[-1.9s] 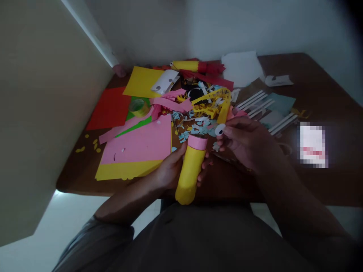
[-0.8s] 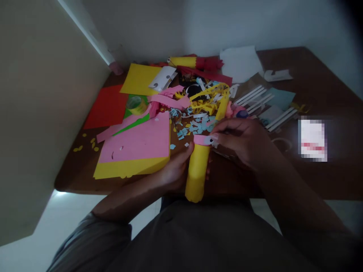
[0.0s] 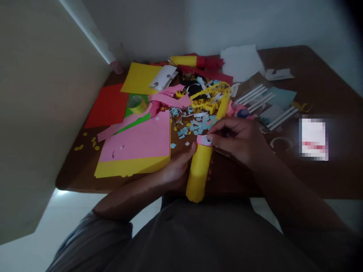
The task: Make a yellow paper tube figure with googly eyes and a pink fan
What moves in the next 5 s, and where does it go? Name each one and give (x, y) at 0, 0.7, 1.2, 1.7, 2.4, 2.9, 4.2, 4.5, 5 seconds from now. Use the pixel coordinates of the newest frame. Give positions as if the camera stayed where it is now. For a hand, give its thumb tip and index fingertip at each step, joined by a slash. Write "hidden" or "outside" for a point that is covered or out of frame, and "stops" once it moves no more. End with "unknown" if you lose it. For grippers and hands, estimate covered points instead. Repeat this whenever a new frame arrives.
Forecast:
yellow paper tube with pink band: (199, 169) (199, 170) (195, 166) (180, 148) (181, 149) (182, 150) (187, 160) (187, 161) (187, 163)
googly eye: (206, 141) (205, 142) (202, 140) (174, 122) (179, 123) (182, 125) (194, 136) (195, 138) (196, 140)
googly eye: (215, 140) (215, 140) (215, 140) (215, 140) (208, 155) (203, 143) (205, 139) (205, 141) (206, 143)
left hand: (196, 141)/(211, 157) (196, 144)/(209, 158) (212, 171)/(209, 154) (189, 149)/(189, 132) (190, 148)/(188, 140) (194, 150)/(188, 139) (197, 165)/(197, 150) (198, 166)/(198, 150) (198, 169)/(201, 148)
right hand: (206, 138)/(211, 137) (202, 143)/(208, 143) (199, 138)/(203, 139) (210, 143)/(205, 143) (210, 159)/(208, 155) (206, 144)/(202, 140) (201, 140)/(202, 131) (200, 140)/(200, 133) (201, 145)/(202, 139)

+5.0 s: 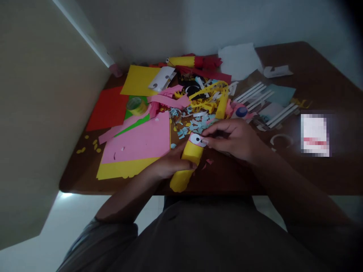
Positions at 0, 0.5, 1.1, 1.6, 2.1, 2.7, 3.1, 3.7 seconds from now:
yellow paper tube with pink band: (187, 162) (187, 165) (187, 164) (188, 164) (188, 165) (188, 164) (187, 164) (184, 154)
googly eye: (196, 139) (197, 142) (196, 139) (198, 141) (198, 141) (197, 138) (195, 138) (185, 129)
googly eye: (203, 141) (204, 145) (203, 141) (203, 144) (203, 143) (202, 141) (202, 139) (193, 130)
left hand: (199, 168)/(200, 147) (199, 172)/(203, 151) (198, 167)/(201, 151) (200, 170)/(204, 149) (200, 169)/(204, 148) (199, 166)/(201, 150) (197, 167)/(201, 152) (193, 155)/(191, 141)
right hand: (200, 144)/(202, 138) (202, 147)/(203, 144) (200, 143)/(201, 141) (198, 149)/(202, 146) (196, 146)/(202, 149) (197, 142)/(202, 144) (199, 142)/(204, 144) (213, 123)/(215, 136)

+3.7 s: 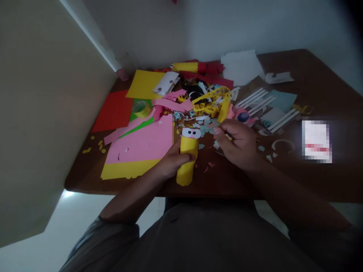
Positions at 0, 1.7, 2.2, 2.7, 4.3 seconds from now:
yellow paper tube with pink band: (187, 156) (147, 127) (154, 127) (140, 123) (179, 146)
googly eye: (188, 132) (126, 112) (134, 111) (107, 100) (171, 119)
googly eye: (196, 133) (132, 108) (140, 108) (113, 97) (183, 121)
pink pleated paper fan: (158, 112) hidden (163, 74) (147, 62) (206, 144)
left hand: (196, 157)/(194, 144) (144, 119)/(145, 122) (151, 119)/(151, 121) (129, 118)/(144, 101) (183, 144)/(183, 130)

